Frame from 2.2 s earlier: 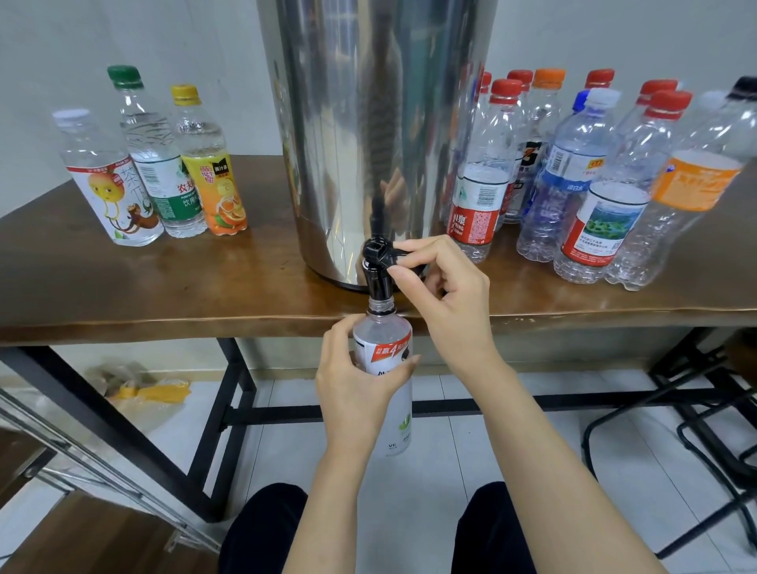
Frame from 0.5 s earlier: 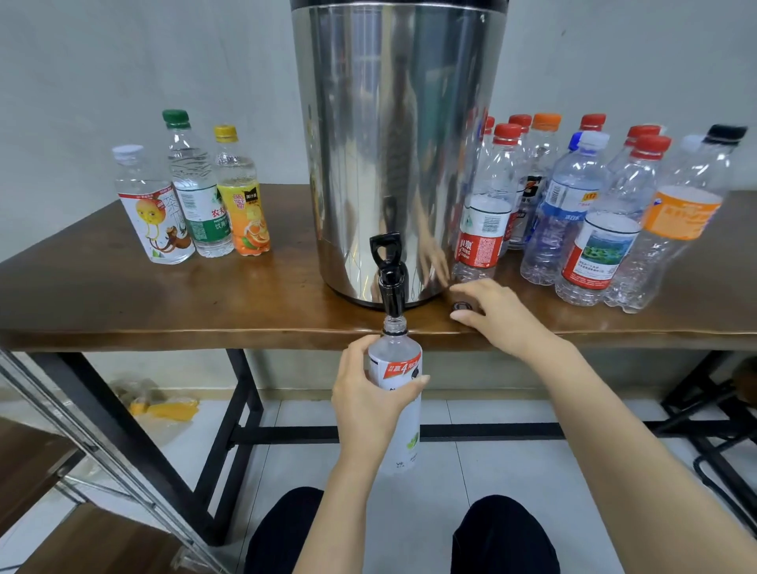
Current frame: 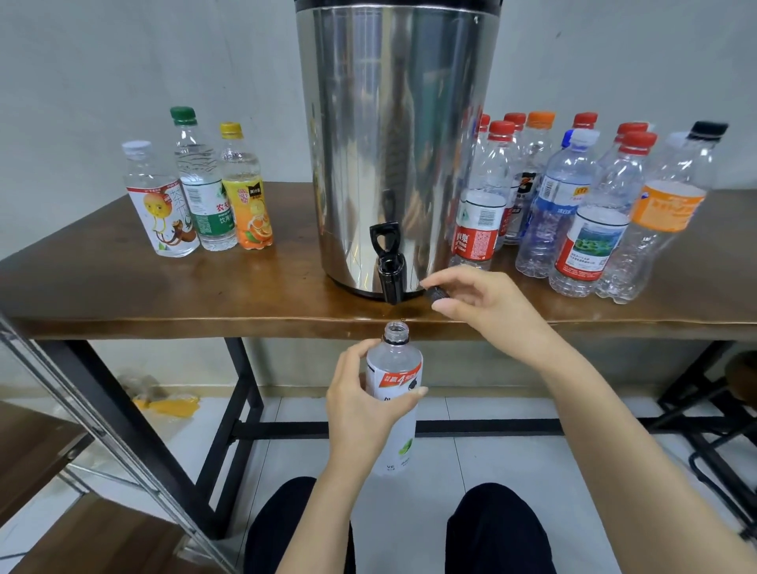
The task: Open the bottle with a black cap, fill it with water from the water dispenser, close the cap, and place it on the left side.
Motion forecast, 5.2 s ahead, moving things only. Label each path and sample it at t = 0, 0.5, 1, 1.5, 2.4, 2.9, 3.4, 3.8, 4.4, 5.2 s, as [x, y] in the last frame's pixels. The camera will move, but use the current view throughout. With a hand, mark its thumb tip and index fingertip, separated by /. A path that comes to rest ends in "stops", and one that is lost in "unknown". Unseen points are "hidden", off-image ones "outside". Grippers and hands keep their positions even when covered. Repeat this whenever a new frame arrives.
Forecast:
white-labelled plastic bottle: [395, 399] [386, 411] [363, 406] [337, 394] [308, 380] [297, 374] [160, 240] [121, 222] [99, 202] [108, 216]
black bottle cap: [435, 293] [394, 335] [361, 326] [329, 313] [301, 307] [287, 294] [121, 143] [86, 144] [65, 131] [31, 119]
left hand: [428, 393]/[383, 344] [426, 405]/[382, 344] [403, 396]/[356, 338] [377, 382]/[331, 327] [350, 366]/[304, 314] [336, 358]/[291, 309] [182, 210]/[111, 175] [151, 207]/[59, 175] [143, 240]/[69, 202] [244, 267]/[235, 242]
right hand: [433, 305]/[421, 285] [399, 344]/[376, 324] [371, 333]/[351, 303] [336, 310]/[322, 279] [300, 303]/[305, 280] [292, 297]/[293, 273] [255, 251]/[261, 235] [229, 271]/[243, 254] [227, 272]/[244, 256] [278, 294]/[277, 274]

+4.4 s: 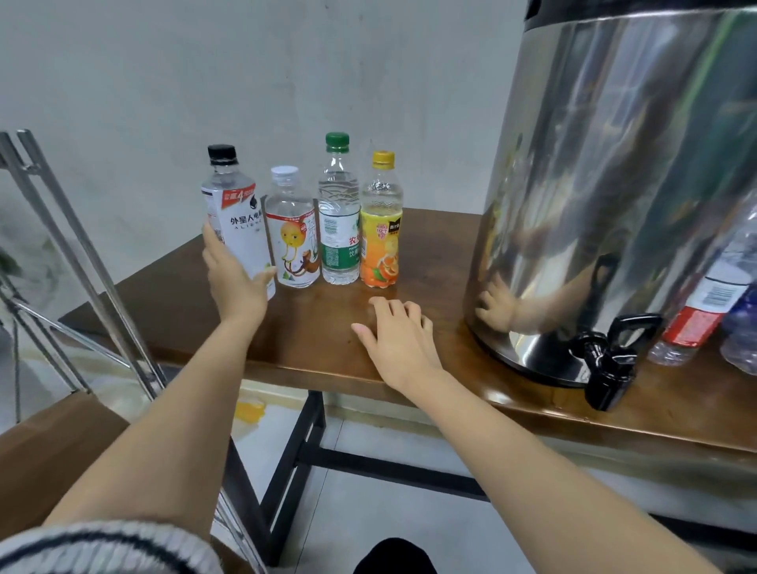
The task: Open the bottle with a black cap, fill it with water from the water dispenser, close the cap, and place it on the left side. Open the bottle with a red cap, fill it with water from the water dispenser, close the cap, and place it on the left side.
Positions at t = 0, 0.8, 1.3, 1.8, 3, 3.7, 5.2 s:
white-labelled plastic bottle: [240, 227] [261, 248] stops
clear bottle with red and white label: [713, 292] [713, 292] [713, 292] [713, 292] [665, 571] [566, 546] [564, 494]
red bottle cap: outside outside outside outside [717, 497] [662, 536] [692, 430]
left hand: [273, 270]/[213, 225] [424, 343]/[422, 312] outside [736, 378]/[725, 354] outside/[660, 492] outside/[572, 512] [619, 495]/[561, 425]
right hand: [359, 318]/[373, 298] [462, 383]/[458, 353] outside outside outside/[696, 461] [604, 525]/[589, 470] [678, 345]/[686, 301]

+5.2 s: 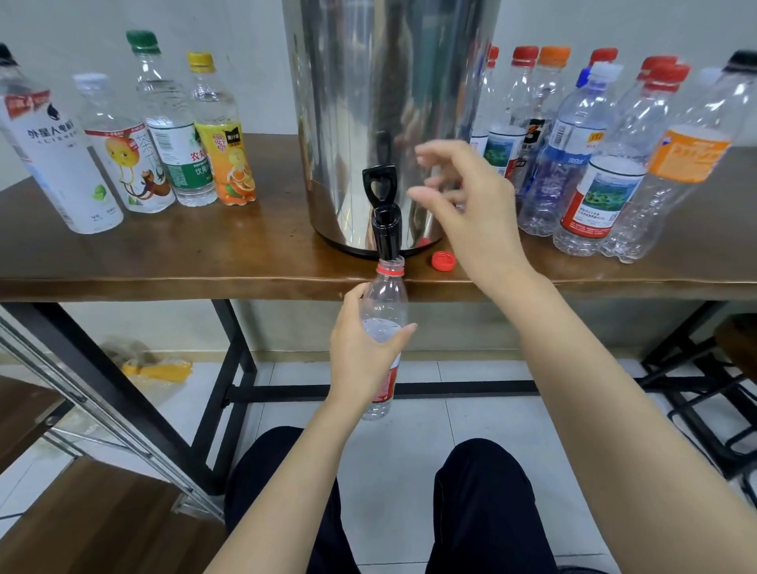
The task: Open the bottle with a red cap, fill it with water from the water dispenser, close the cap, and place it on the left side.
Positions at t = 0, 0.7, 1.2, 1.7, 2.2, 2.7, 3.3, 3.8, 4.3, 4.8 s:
black dispenser tap lever: [380, 185] [381, 183] [395, 192] [403, 222] [405, 211] stops
right hand: [413, 189]/[417, 154] [384, 185]/[373, 165] [396, 193]/[394, 189] [384, 233]/[409, 229] [418, 210]/[412, 213] stops

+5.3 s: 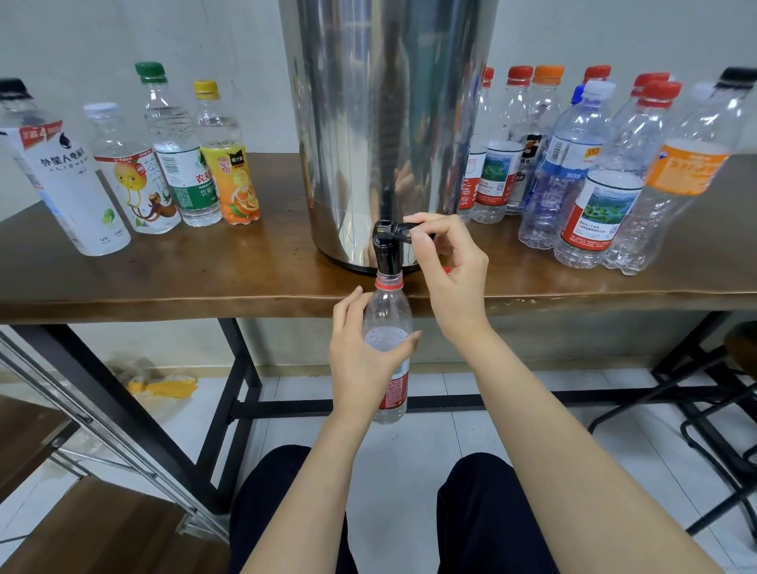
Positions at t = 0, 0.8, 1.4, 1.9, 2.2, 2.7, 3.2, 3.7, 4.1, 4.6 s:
black dispenser tap lever: [406, 232] [406, 232] [405, 232] [405, 232] [405, 232] [406, 232] [406, 241] [407, 241] [405, 240] [381, 213]
right hand: [417, 230]/[411, 234] [417, 230]/[411, 233] [418, 229]/[412, 232] [417, 231]/[411, 232] [417, 230]/[411, 232] [414, 231]/[411, 230] [403, 254]/[403, 242] [407, 250]/[402, 248] [412, 243]/[405, 242] [359, 193]/[367, 205]

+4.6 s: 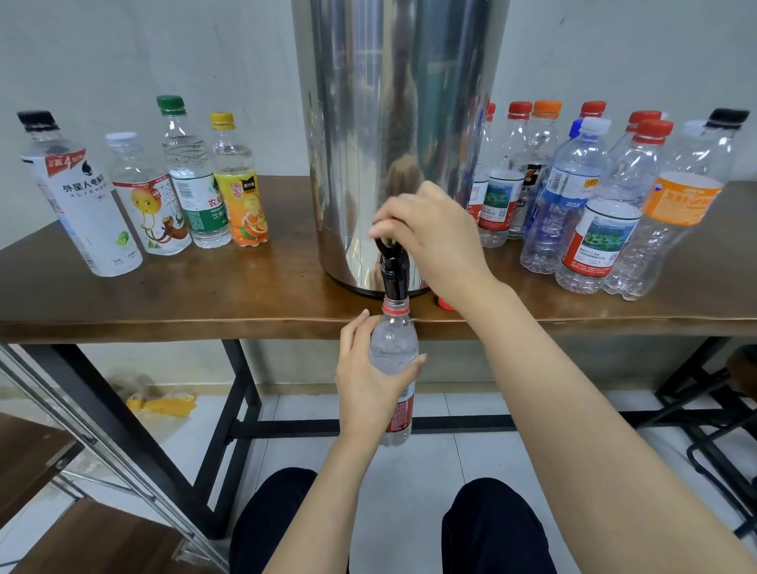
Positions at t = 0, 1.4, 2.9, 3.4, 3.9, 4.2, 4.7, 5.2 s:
clear bottle with red and white label: [395, 373] [349, 391] [192, 358] [188, 335] [216, 208] [273, 181] stops
red bottle cap: [446, 303] [430, 306] [137, 254] [127, 225] [193, 109] [257, 101] [264, 104] [264, 104]
left hand: [424, 357]/[387, 317] [383, 374]/[347, 331] [238, 328]/[183, 272] [220, 307]/[173, 259] [185, 203]/[146, 173] [194, 239]/[173, 230] [187, 242]/[181, 240] [215, 243]/[221, 231]
right hand: [370, 223]/[377, 234] [424, 307]/[426, 288] [128, 268]/[189, 251] [151, 228]/[152, 207] [192, 245]/[233, 207] [250, 210]/[287, 181] [256, 224]/[302, 189] [243, 238]/[243, 211]

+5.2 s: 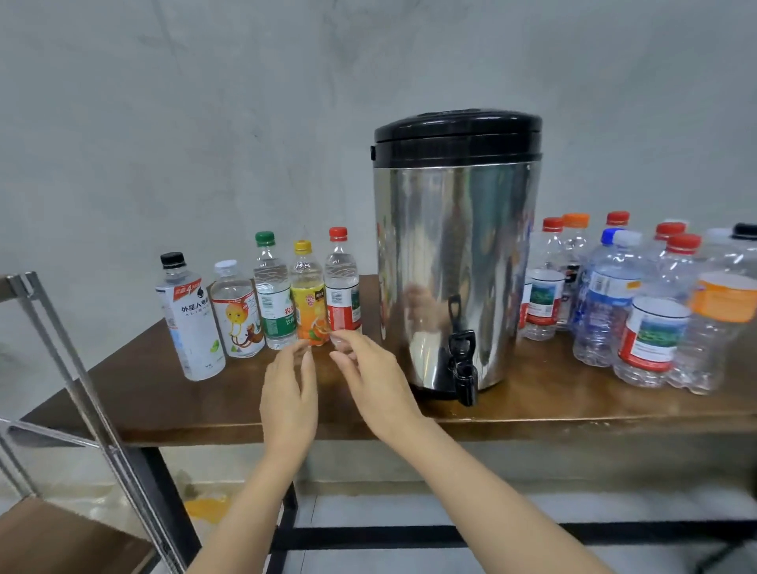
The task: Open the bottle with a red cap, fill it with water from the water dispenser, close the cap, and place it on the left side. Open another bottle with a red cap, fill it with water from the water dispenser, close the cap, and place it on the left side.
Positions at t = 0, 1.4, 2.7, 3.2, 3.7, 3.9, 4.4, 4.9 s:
black dispenser tap lever: [462, 346] [462, 346] [462, 346] [462, 346] [462, 346] [464, 346] [469, 348] [485, 376]
clear bottle with green landscape label: [658, 320] [679, 326] [531, 498] [479, 506] [470, 483] stops
red bottle cap: [684, 243] [697, 260] [551, 363] [547, 398] hidden hidden hidden hidden
left hand: [306, 354]/[308, 342] [596, 378]/[575, 352] [571, 469]/[527, 424] [505, 462]/[462, 429] [501, 458]/[449, 412] [506, 456]/[455, 411] stops
right hand: [334, 352]/[332, 327] [682, 266]/[681, 247] [549, 375]/[532, 356] [541, 401]/[535, 371] [484, 338]/[475, 308] [464, 340]/[453, 305] [468, 347]/[463, 343] [473, 383]/[485, 383]

